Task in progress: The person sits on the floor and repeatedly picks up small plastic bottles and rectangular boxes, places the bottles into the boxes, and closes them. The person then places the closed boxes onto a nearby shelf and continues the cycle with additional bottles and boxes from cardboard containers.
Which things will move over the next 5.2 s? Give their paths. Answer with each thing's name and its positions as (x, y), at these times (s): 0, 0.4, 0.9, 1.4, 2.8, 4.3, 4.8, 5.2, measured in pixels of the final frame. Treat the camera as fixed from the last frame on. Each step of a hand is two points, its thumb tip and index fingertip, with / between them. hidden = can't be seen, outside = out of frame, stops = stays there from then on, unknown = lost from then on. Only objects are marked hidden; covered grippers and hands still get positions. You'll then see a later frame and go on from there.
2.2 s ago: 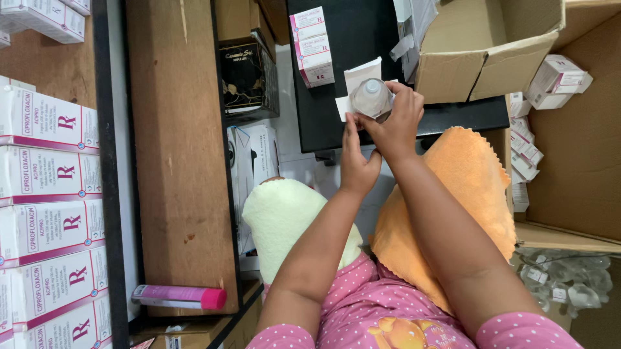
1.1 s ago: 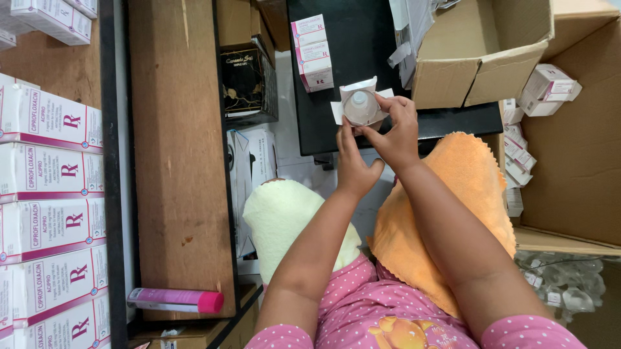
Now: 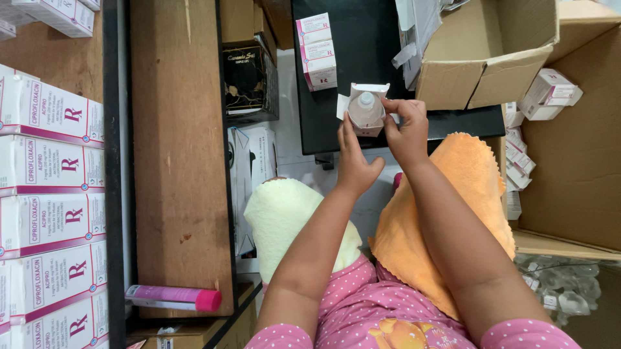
white and pink medicine box: (366, 117) (367, 118) (372, 113) (373, 114) (372, 114) (368, 118) (348, 154) (107, 84)
left hand: (378, 157)/(343, 113) (378, 150)/(345, 110) (379, 149)/(369, 114) (377, 142)/(348, 112) (372, 132)/(359, 113) (367, 134)/(357, 105) (365, 156)/(338, 139) (350, 123)/(312, 101)
right hand: (387, 117)/(383, 104) (383, 121)/(387, 109) (381, 120)/(381, 105) (391, 109)/(390, 98) (385, 107)/(386, 103) (369, 135)/(375, 127) (363, 153)/(376, 136) (217, 73)/(220, 28)

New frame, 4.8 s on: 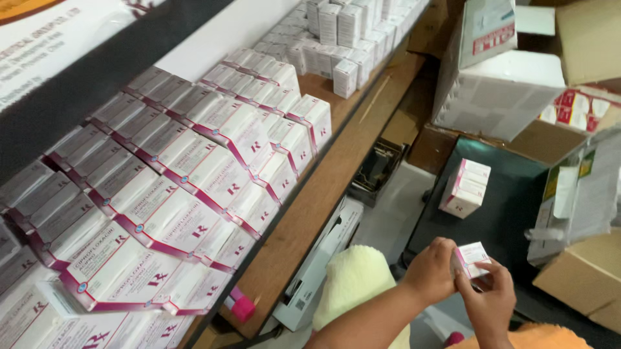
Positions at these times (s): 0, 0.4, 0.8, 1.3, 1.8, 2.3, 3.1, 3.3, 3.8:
white and pink medicine box: (470, 262) (425, 132) (320, 91) (298, 99) (298, 99) (298, 99) (298, 99) (309, 105) (308, 108)
white and pink medicine box: (462, 197) (462, 197) (462, 197) (462, 197) (447, 205) (400, 141) (291, 88) stops
left hand: (465, 274)/(453, 247) (467, 242)/(444, 209) (462, 229)/(458, 210) (458, 253)/(445, 233) (427, 229)/(411, 221) (424, 222)/(410, 214) (416, 212)/(417, 212) (426, 217)/(418, 213) (419, 229)/(403, 220)
right hand: (460, 272)/(479, 265) (438, 158)/(463, 139) (338, 104)/(337, 85) (415, 149)/(422, 124) (420, 212)/(454, 208) (394, 159)/(424, 144) (347, 82)/(342, 68) (329, 87)/(313, 90) (450, 165)/(480, 151)

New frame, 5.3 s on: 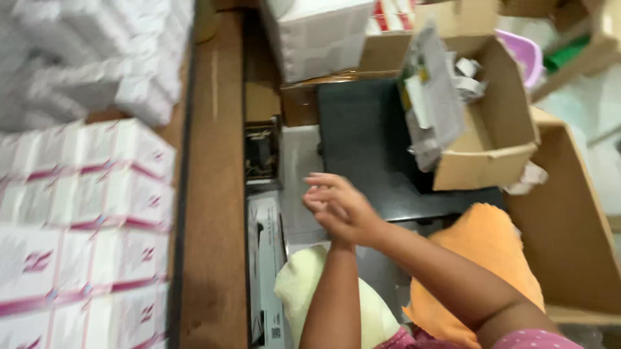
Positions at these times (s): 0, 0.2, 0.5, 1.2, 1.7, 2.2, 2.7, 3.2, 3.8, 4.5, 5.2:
clear plastic bottle: hidden hidden hidden outside outside outside outside outside outside (573, 261) (555, 253)
white and pink medicine box: hidden hidden hidden hidden hidden hidden hidden hidden hidden (521, 247) (456, 241)
left hand: (330, 184)/(323, 182) (349, 189)/(332, 187) (347, 200)/(328, 195) (419, 190)/(412, 168) (577, 281)/(580, 255) (519, 279)/(516, 260) (520, 275)/(511, 257) (512, 271)/(504, 257) (528, 281)/(518, 266) (552, 270)/(524, 251) (555, 272)/(523, 257)
right hand: (317, 217)/(309, 197) (459, 208)/(458, 202) (492, 215)/(498, 207) (502, 231)/(520, 221) outside outside outside outside outside (522, 272)/(519, 270) (465, 246)/(460, 245)

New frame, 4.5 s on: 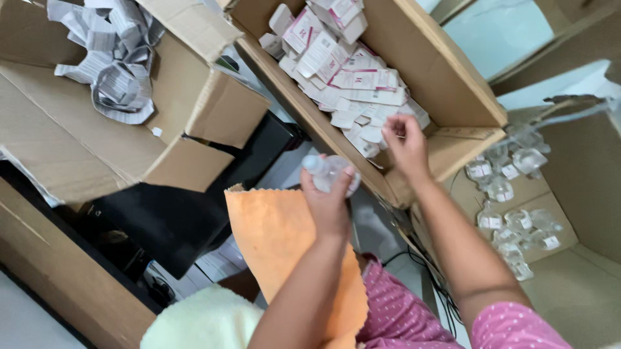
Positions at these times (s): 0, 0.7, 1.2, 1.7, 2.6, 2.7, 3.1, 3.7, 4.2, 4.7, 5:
clear plastic bottle: (332, 174) (339, 154) (329, 187) (167, 252) (158, 256) (157, 256) stops
white and pink medicine box: (374, 95) (369, 80) (415, 77) (224, 107) (156, 260) (157, 275) (185, 292) (186, 292) (190, 283) (180, 283) (173, 298)
left hand: (349, 170)/(324, 158) (365, 157)/(341, 150) (356, 178)/(325, 166) (174, 236)/(158, 250) (169, 292)/(137, 283) (184, 296)/(141, 292) (195, 313)/(172, 286) (184, 305)/(178, 276) (190, 308)/(188, 278) (207, 319)/(180, 288) (201, 315)/(169, 294)
right hand: (384, 131)/(390, 121) (379, 79)/(378, 78) (429, 106)/(440, 86) (254, 143)/(256, 110) (169, 266)/(154, 256) (172, 287)/(155, 279) (189, 312)/(180, 307) (204, 324)/(184, 303) (204, 305)/(190, 288) (207, 301)/(191, 286) (221, 341)/(180, 303)

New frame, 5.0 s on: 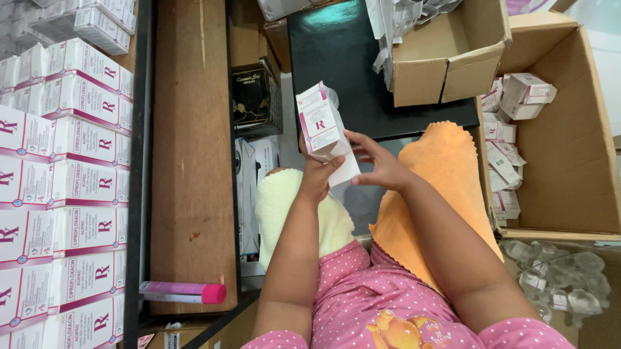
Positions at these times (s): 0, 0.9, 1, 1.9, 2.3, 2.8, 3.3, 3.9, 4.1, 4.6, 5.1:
white and pink medicine box: (325, 131) (340, 136) (345, 139) (318, 141) (312, 143) (312, 139) (312, 140) (310, 140) (311, 140) (319, 133) (350, 128)
left hand: (342, 158)/(312, 129) (334, 152)/(326, 140) (337, 154)/(328, 136) (318, 141)/(308, 130) (308, 139)/(301, 134) (316, 142)/(296, 137) (319, 141)/(297, 140) (318, 142)/(295, 141) (320, 141)/(295, 140) (330, 142)/(308, 129) (360, 153)/(327, 125)
right hand: (352, 183)/(346, 132) (378, 152)/(356, 145) (372, 152)/(361, 150) (367, 155)/(355, 132) (344, 180)/(344, 150) (342, 169)/(349, 149) (343, 163)/(350, 138) (348, 160)/(353, 142) (346, 161)/(354, 135) (355, 158)/(350, 137) (360, 153)/(367, 119)

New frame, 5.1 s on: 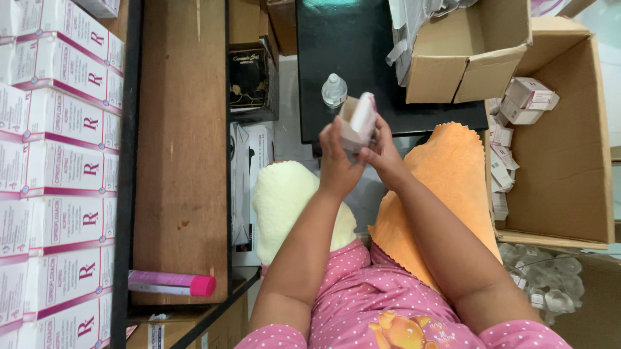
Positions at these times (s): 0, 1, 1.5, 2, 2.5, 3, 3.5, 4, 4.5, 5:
clear plastic bottle: (334, 91) (334, 91) (334, 91) (334, 91) (301, 82) (297, 114) (336, 141) (349, 148) (368, 150) (363, 151)
white and pink medicine box: (356, 124) (350, 112) (357, 101) stops
folded paper leaflet: hidden hidden hidden hidden outside (371, 124) (381, 154) (354, 165) (347, 150) (360, 164)
left hand: (364, 151)/(333, 120) (369, 130)/(328, 101) (322, 110)/(290, 97) (342, 112)/(326, 80) (299, 82)/(300, 78) (277, 116)/(296, 99) (313, 136)/(342, 132) (315, 141)/(342, 134) (361, 162)/(318, 134) (356, 161)/(343, 132)
right hand: (366, 152)/(373, 115) (372, 106)/(370, 97) (483, 42)/(507, 27) (418, 29)/(423, 30) outside (398, 128)/(402, 128) (425, 153)/(416, 157) (378, 140)/(369, 138) (396, 159)/(370, 139) (382, 166)/(376, 127)

